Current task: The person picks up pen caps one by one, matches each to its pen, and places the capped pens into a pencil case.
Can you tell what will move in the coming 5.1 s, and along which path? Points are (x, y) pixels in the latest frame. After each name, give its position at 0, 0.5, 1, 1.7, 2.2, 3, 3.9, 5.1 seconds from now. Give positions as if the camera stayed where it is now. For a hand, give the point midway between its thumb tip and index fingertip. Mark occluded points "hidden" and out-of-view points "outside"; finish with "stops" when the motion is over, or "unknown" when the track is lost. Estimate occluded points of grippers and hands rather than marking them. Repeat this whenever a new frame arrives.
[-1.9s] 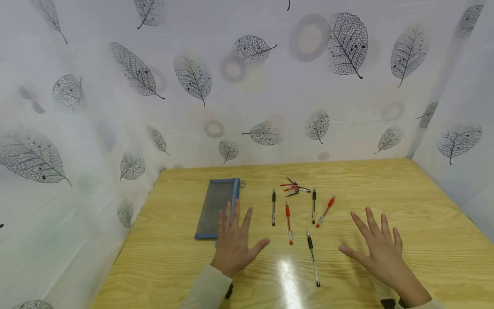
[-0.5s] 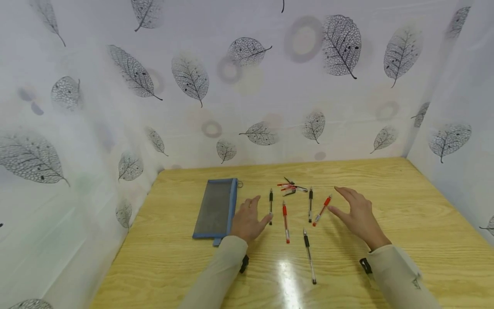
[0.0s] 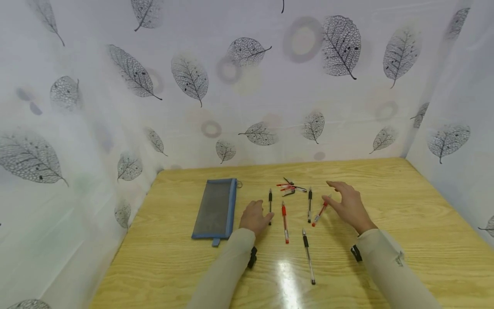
left hand: (267, 208) (271, 210) (272, 210) (272, 209) (270, 207) (272, 208) (274, 209) (277, 214)
right hand: (324, 189) (319, 186) (315, 183) (312, 181) (309, 182) (302, 186) (303, 189) (297, 182)

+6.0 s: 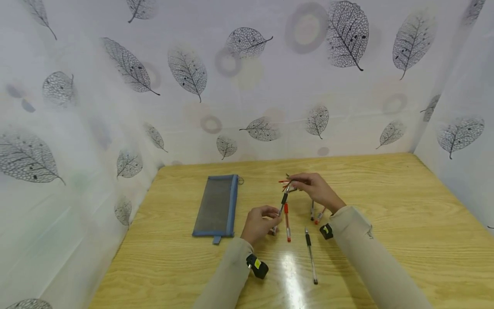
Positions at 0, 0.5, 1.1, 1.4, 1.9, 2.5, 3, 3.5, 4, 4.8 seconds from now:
black gel pen: (280, 211) (282, 211) (283, 213) (283, 214) (283, 213) (281, 212) (276, 215) (271, 218) (271, 218) (273, 206)
clear pen cap with black clip: (289, 185) (286, 186) (286, 192) (286, 193) (284, 193) (282, 192) (277, 196) (273, 201) stops
right hand: (289, 181) (286, 182) (286, 184) (286, 185) (284, 185) (281, 184) (277, 189) (273, 194) (272, 196) (285, 185)

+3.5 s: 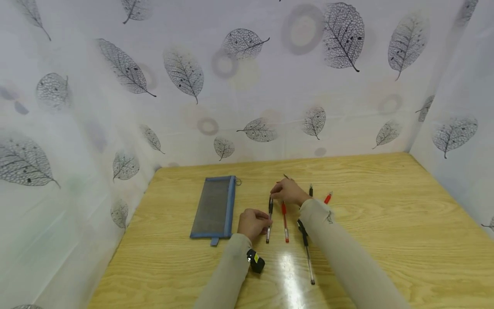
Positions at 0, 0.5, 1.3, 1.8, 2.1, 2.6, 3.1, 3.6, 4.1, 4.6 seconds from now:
black gel pen: (269, 221) (269, 221) (271, 208) (271, 208) (271, 208) (271, 208) (271, 220) (268, 215) stops
left hand: (271, 221) (270, 220) (276, 212) (285, 211) (286, 211) (288, 212) (291, 216) stops
right hand: (271, 195) (270, 197) (283, 186) (305, 178) (317, 177) (321, 178) (320, 178) (319, 178) (308, 180) (292, 183)

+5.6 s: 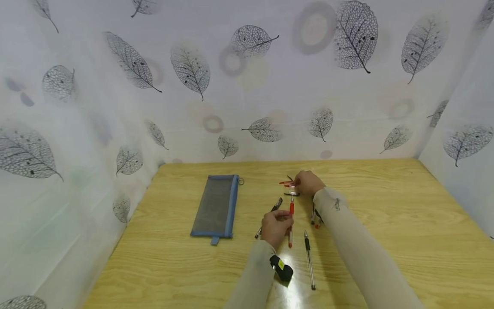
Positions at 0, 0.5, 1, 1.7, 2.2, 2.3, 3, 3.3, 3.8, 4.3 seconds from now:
clear pen cap with red clip: (290, 185) (295, 184) (295, 186) (295, 192) (294, 198) (294, 198) (294, 196) (294, 197) (294, 200) (291, 200)

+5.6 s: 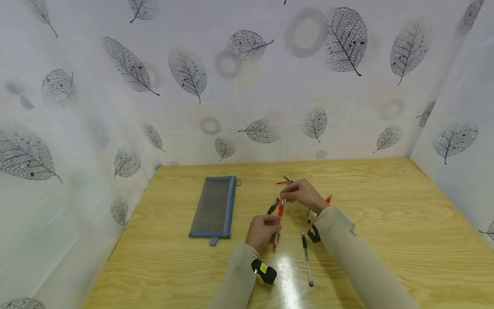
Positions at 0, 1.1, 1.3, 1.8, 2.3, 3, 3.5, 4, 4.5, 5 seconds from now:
left hand: (282, 223) (276, 225) (275, 225) (274, 222) (281, 220) (302, 237) (305, 243) stops
right hand: (281, 195) (279, 202) (278, 203) (278, 203) (289, 194) (315, 190) (319, 191) (321, 189) (322, 189) (317, 190)

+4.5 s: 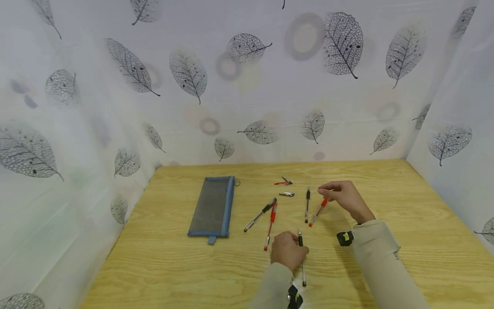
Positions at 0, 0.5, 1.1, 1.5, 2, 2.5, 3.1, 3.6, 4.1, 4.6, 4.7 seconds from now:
black gel pen: (302, 257) (299, 257) (296, 254) (295, 253) (295, 253) (291, 251) (283, 243) (283, 241) stops
clear pen cap with black clip: (287, 194) (287, 194) (287, 194) (286, 194) (287, 196) (291, 195) (293, 200) (295, 207) (292, 210) (289, 214) (288, 215)
left hand: (304, 247) (302, 244) (297, 240) (296, 240) (296, 240) (294, 236) (287, 228) stops
right hand: (320, 189) (315, 190) (295, 189) (289, 191) (290, 195) (293, 194) (296, 196) (299, 200) (293, 200) (287, 205) (287, 205)

